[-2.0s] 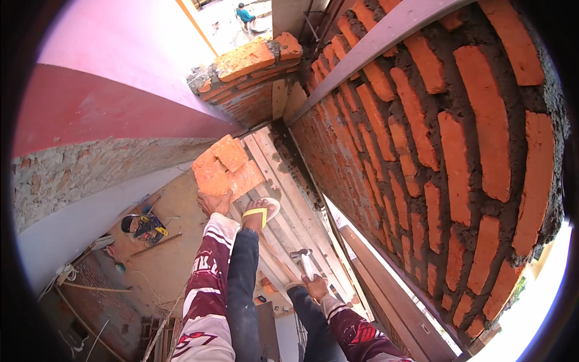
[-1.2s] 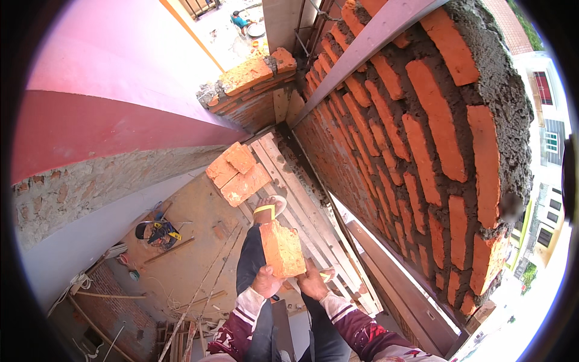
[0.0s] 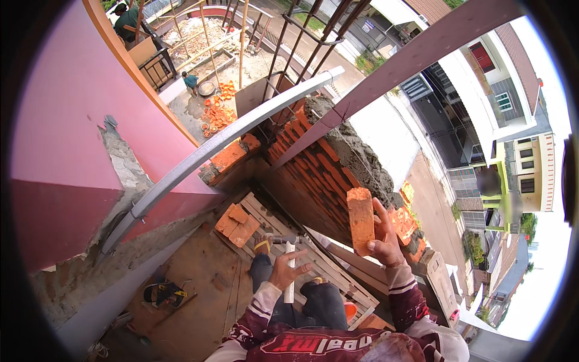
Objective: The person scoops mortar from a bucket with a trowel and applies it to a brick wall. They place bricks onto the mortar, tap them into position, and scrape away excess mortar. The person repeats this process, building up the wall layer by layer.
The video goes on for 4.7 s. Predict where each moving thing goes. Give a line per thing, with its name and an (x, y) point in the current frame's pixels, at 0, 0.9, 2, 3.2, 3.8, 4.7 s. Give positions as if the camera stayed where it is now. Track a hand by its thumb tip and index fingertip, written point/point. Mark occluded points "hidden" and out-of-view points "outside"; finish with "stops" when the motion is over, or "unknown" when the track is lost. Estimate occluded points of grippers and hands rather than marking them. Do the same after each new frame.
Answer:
orange clay brick: (361, 220) (326, 99) stops
white-handled hammer: (289, 262) (247, 330) (261, 316) (267, 319) (268, 319) (274, 320)
left hand: (311, 269)/(303, 251) (260, 321)/(259, 326) (276, 310)/(273, 311) (282, 313)/(280, 315) (283, 318)/(281, 320) (290, 318)/(287, 320)
right hand: (368, 243)/(371, 200) (337, 116)/(339, 91) (338, 115)/(333, 108) (370, 156)/(381, 137) (354, 100)/(356, 99) (363, 156)/(372, 135)

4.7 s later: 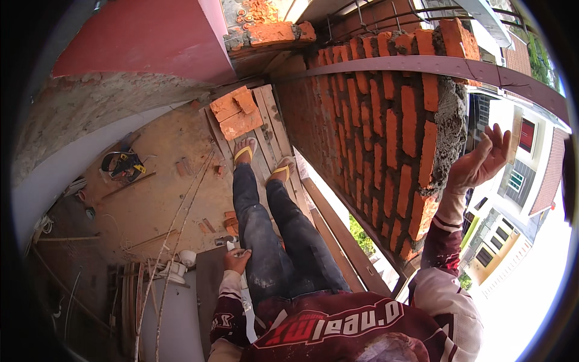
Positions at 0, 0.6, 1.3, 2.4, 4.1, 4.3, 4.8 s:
orange clay brick: (241, 124) (241, 124) (241, 124) (232, 134) (454, 111) (449, 109) (439, 100)
small broken brick piece: (244, 100) (242, 98) hidden (268, 144) stops
white-handled hammer: (230, 245) (242, 250) (243, 251) (230, 241) hidden hidden hidden
left hand: (249, 251)/(245, 251) (264, 260)/(254, 254) (266, 262)/(255, 259) (253, 254)/(244, 253) unknown
right hand: (482, 134)/(496, 123) (242, 115)/(255, 92) (257, 139)/(266, 117) (241, 139)/(245, 134) (441, 141)/(463, 114) (440, 139)/(458, 112) (448, 121)/(457, 102)

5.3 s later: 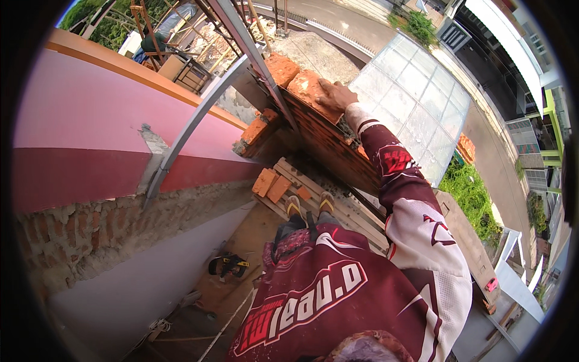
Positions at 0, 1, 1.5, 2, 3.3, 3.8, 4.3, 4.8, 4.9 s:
white-handled hammer: hidden hidden hidden (245, 253) (375, 106) (369, 101) (353, 201) stops
right hand: (318, 99)/(321, 80) (315, 98)/(318, 80) (313, 93)/(323, 74) (329, 234)/(334, 229) (370, 118)/(370, 124) (365, 111)/(366, 116) (350, 216)/(352, 203) stops

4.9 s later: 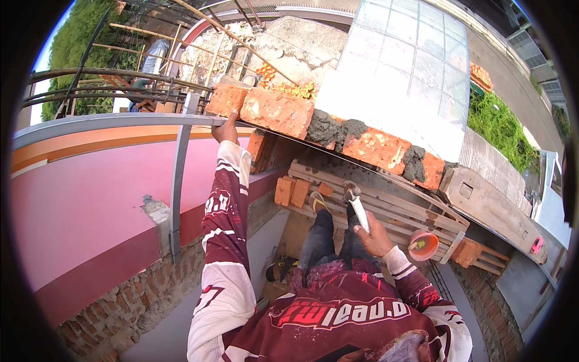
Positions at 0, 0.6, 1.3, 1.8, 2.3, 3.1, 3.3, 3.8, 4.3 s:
white-handled hammer: (358, 209) (355, 216) (361, 221) (365, 213) (293, 217) (271, 89) (274, 87) (290, 206) (304, 206)
left hand: (235, 110)/(223, 110) (236, 110)/(220, 111) (235, 116)/(224, 126) (300, 237)/(288, 233) (297, 213)/(305, 200) (298, 261)/(299, 265) (292, 256)/(295, 259) (299, 210)/(310, 212) (311, 213)/(307, 214)
right hand: (356, 228)/(361, 211) (352, 233)/(357, 215) (358, 237)/(365, 221) (364, 230)/(371, 217) (312, 236)/(302, 216) (271, 104)/(269, 81) (278, 110)/(276, 86) (292, 225)/(299, 200) (356, 262)/(372, 249)

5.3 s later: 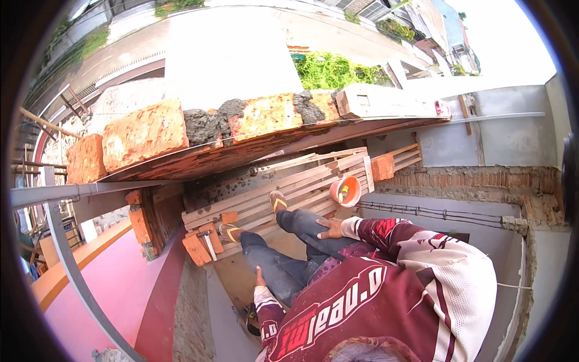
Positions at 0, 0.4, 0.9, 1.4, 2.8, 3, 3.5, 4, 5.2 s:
wooden-handled trowel: (341, 196) (341, 196) (341, 196) (338, 197) (334, 136) (327, 127) (321, 124) (326, 133) (318, 131)
left hand: (260, 265)/(257, 266) (242, 264)/(233, 264) (233, 279)/(231, 283) (242, 276)/(222, 273) (200, 273)/(199, 276) (214, 275)/(214, 278) (210, 270)/(211, 271) (212, 274)/(213, 274) (211, 267)/(213, 270)
right hand: (319, 236)/(323, 217) (316, 232)/(324, 234) (324, 211)/(324, 214) (330, 201)/(335, 206) (332, 166)/(338, 159) (320, 156)/(325, 150) (317, 150)/(327, 134) (332, 150)/(322, 149) (324, 149)/(325, 151)

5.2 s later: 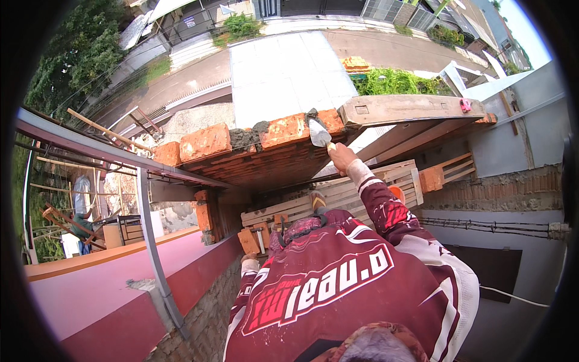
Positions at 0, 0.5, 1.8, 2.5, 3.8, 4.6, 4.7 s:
wooden-handled trowel: (323, 138) (322, 127) (351, 144) (373, 136) (255, 150) (269, 152) (271, 150)
left hand: (253, 251)/(254, 253) (255, 251)/(255, 253) (254, 252)/(255, 252) (256, 248)/(255, 250) (263, 276)/(262, 277) (257, 272)/(256, 274) (257, 273)/(257, 274)
right hand: (330, 152)/(335, 155) (331, 135)/(333, 143) (362, 165)/(364, 156) (382, 155)/(386, 149) (256, 158)/(261, 161) (276, 161)/(281, 164) (279, 160)/(285, 162)

